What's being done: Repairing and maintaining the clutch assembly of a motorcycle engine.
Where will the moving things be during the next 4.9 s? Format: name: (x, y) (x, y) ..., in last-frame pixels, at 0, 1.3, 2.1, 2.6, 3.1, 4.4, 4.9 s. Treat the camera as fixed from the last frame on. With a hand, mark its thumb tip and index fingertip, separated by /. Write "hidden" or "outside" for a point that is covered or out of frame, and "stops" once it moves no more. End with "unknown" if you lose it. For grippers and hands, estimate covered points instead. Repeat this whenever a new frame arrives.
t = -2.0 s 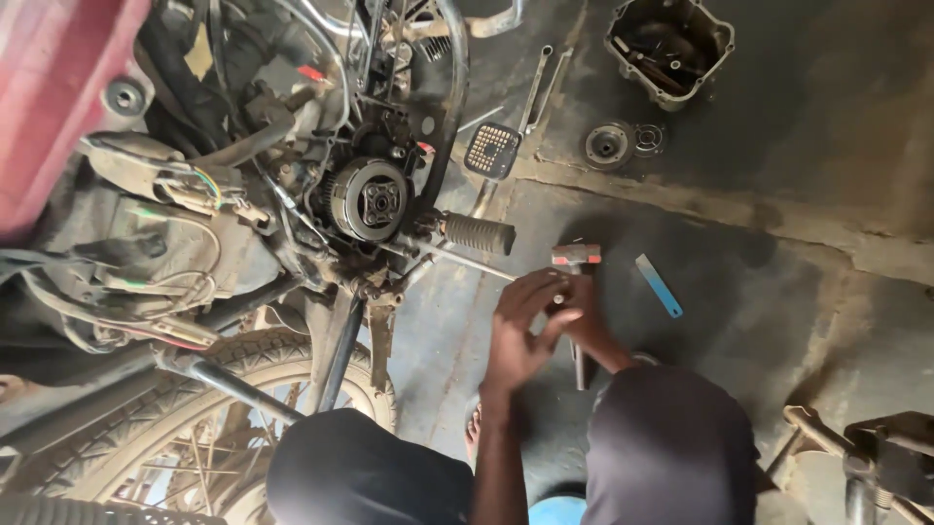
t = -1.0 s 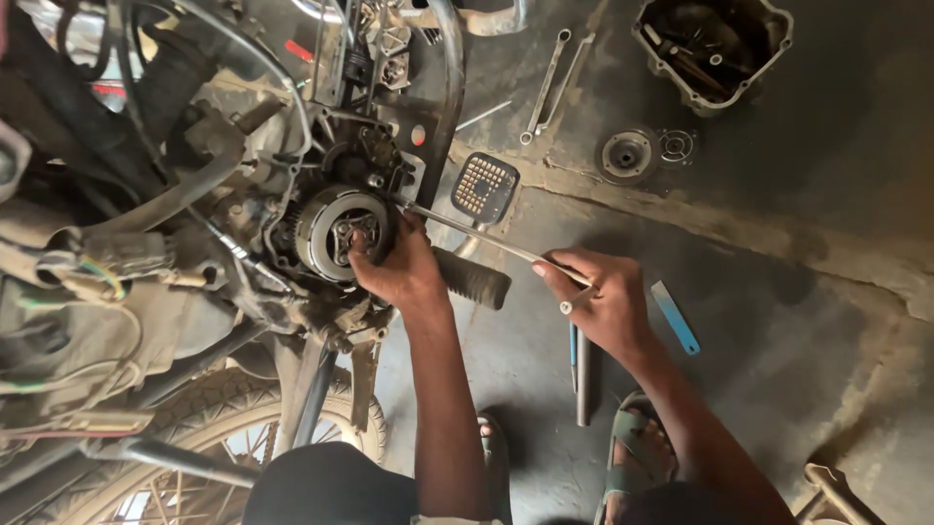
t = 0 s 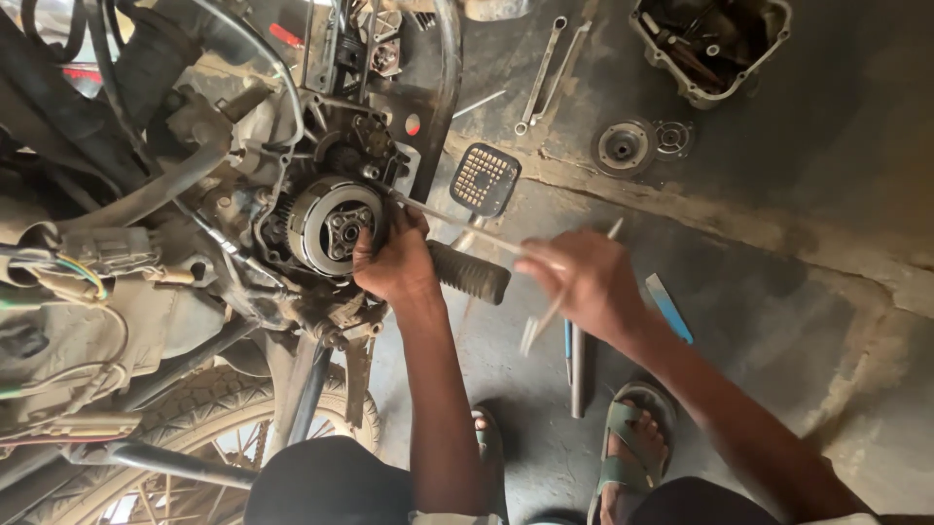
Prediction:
metal T-handle socket wrench: (489, 238) (500, 260) (473, 246) (479, 248) (488, 237) (475, 260) (526, 372)
left hand: (363, 233)/(368, 204) (489, 241)/(484, 226) (468, 225)/(446, 215) (453, 226)/(442, 216) (457, 221)/(441, 215) (455, 227)/(429, 218) (462, 328)/(472, 309)
right hand: (523, 271)/(519, 266) (604, 338)/(587, 329) (567, 374)/(552, 365) (605, 337)/(581, 319) (600, 310)/(562, 252) (559, 307)/(536, 292) (655, 410)/(612, 390)

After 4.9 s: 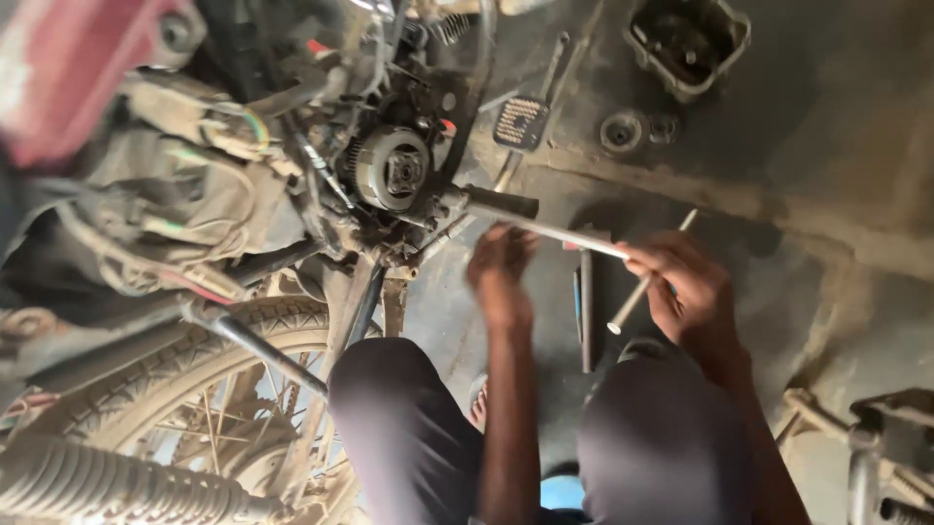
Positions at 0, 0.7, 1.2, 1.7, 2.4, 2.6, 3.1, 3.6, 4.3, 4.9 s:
metal T-handle socket wrench: (558, 233) (545, 243) (541, 236) (532, 230) (520, 212) (518, 208) (510, 199) (524, 214) (508, 221) (516, 216)
left hand: (497, 233)/(505, 224) (456, 203)/(451, 194) (452, 203)/(452, 192) (447, 204)/(447, 196) (462, 212)/(448, 199) (483, 241)/(478, 232) (447, 209)/(437, 200) (456, 203)/(435, 193) (448, 206)/(438, 197) (466, 201)/(451, 191)
right hand: (657, 262)/(626, 235) (607, 268)/(603, 251) (601, 255)/(590, 234) (600, 261)/(578, 231) (562, 239)/(567, 212) (565, 236)/(575, 208) (559, 216)/(587, 172) (566, 225)/(586, 186) (561, 236)/(518, 232) (542, 226)/(541, 228)

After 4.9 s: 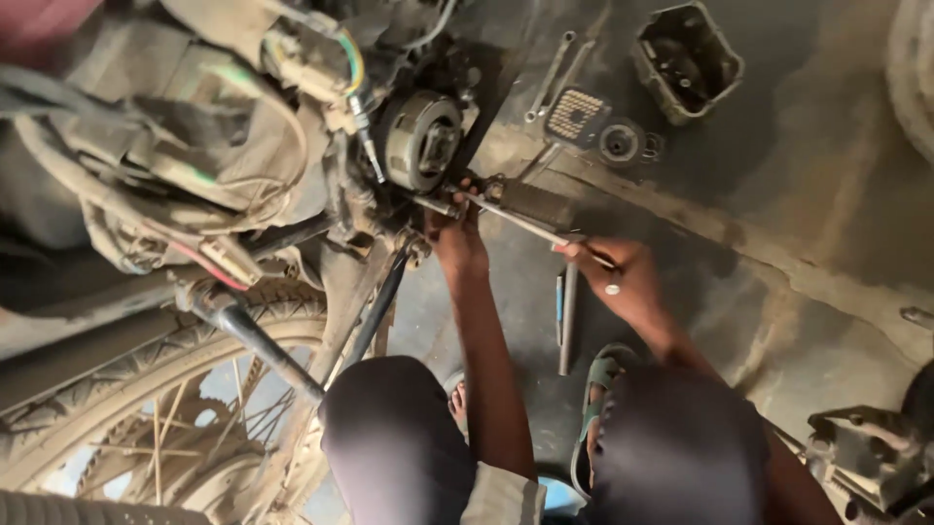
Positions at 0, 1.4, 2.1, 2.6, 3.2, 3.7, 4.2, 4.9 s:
metal T-handle socket wrench: (528, 226) (538, 228) (536, 228) (545, 223) (538, 227) (538, 232) (534, 230) (533, 246)
left hand: (462, 196)/(445, 181) (461, 196)/(449, 182) (459, 193)/(450, 177) (461, 197)/(446, 178) (464, 198)/(452, 178) (460, 196)/(452, 180) (455, 198)/(446, 183) (457, 224)/(438, 207)
right hand: (573, 246)/(564, 246) (583, 251)/(586, 233) (574, 261)/(581, 260) (578, 248)/(579, 226) (576, 254)/(577, 236) (588, 239)/(573, 267) (590, 260)/(572, 240) (581, 289)/(568, 274)

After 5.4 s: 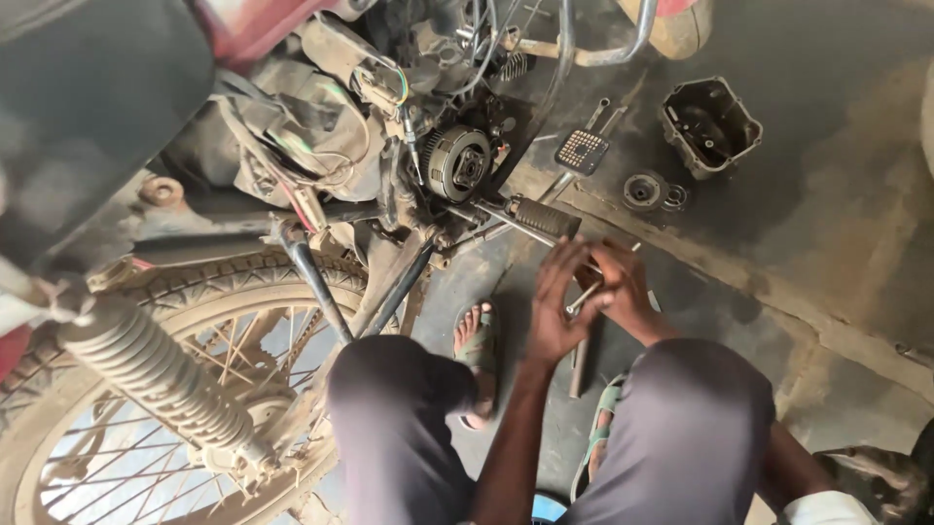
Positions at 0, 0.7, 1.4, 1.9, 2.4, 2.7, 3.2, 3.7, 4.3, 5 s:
metal T-handle socket wrench: (537, 235) (557, 216) (563, 216) (548, 235) (541, 238) (540, 233) (544, 240) (553, 237) (556, 236) (567, 249)
left hand: (611, 295)/(594, 250) (658, 185)/(638, 187) (579, 228)/(579, 227) (568, 270)/(574, 243) (574, 264)/(575, 249) (568, 256)/(575, 244) (578, 253)/(585, 247) (627, 290)/(634, 274) (621, 261)/(634, 260) (607, 276)/(627, 275)
right hand: (580, 268)/(582, 254) (633, 235)/(628, 226) (635, 217)/(605, 219) (586, 227)/(633, 184) (581, 237)/(591, 241) (582, 232)/(603, 246) (597, 289)/(600, 250) (596, 270)/(592, 247) (650, 216)/(619, 233) (659, 212)/(630, 240)

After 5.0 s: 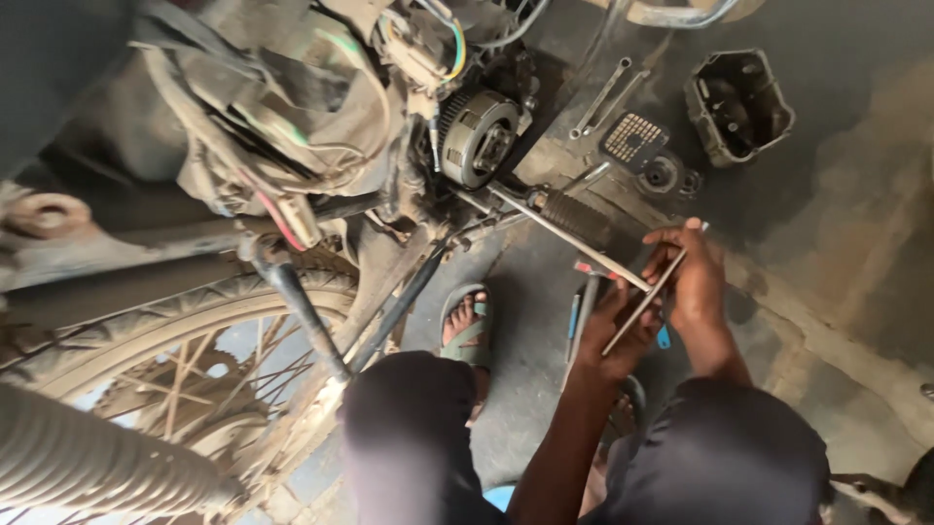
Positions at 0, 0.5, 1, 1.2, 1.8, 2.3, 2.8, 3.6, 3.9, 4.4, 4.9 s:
metal T-handle socket wrench: (576, 244) (570, 239) (571, 232) (573, 230) (580, 227) (576, 227) (555, 232) (558, 228) (550, 224) (555, 223) (561, 223)
left hand: (618, 280)/(640, 282) (604, 267)/(620, 251) (603, 254)/(611, 239) (604, 259)/(610, 242) (683, 294)/(676, 265) (704, 275)/(695, 243) (625, 286)/(615, 252) (660, 253)/(652, 246) (660, 250)/(647, 252) (662, 265)/(650, 255) (640, 278)/(628, 247)
right hand: (695, 219)/(650, 243) (617, 246)/(623, 243) (646, 278)/(637, 259) (627, 278)/(630, 248) (626, 263)/(622, 256) (627, 264)/(617, 251) (605, 282)/(610, 269) (610, 286)/(599, 279) (623, 274)/(605, 268) (636, 261)/(606, 256) (604, 275)/(606, 262)

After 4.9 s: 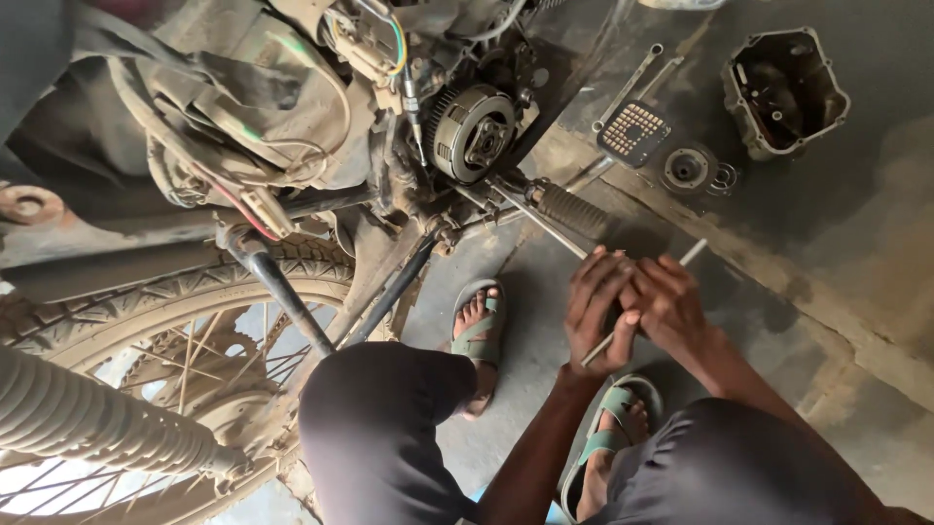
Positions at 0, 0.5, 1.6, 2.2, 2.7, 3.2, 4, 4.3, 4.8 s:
metal T-handle socket wrench: (566, 242) (573, 237) (584, 242) (582, 240) (612, 237) (637, 230) (589, 241) (586, 236) (582, 235)
left hand: (640, 305)/(629, 270) (671, 306)/(662, 283) (654, 317)/(625, 259) (673, 306)/(650, 273) (670, 300)/(645, 266) (708, 255)/(698, 267) (688, 262)/(675, 256) (690, 256)/(674, 256) (682, 256)/(661, 254)
right hand: (617, 295)/(619, 282) (610, 298)/(605, 281) (637, 299)/(633, 278) (604, 306)/(615, 312) (609, 310)/(618, 300) (625, 283)/(629, 302) (617, 262)/(643, 253) stops

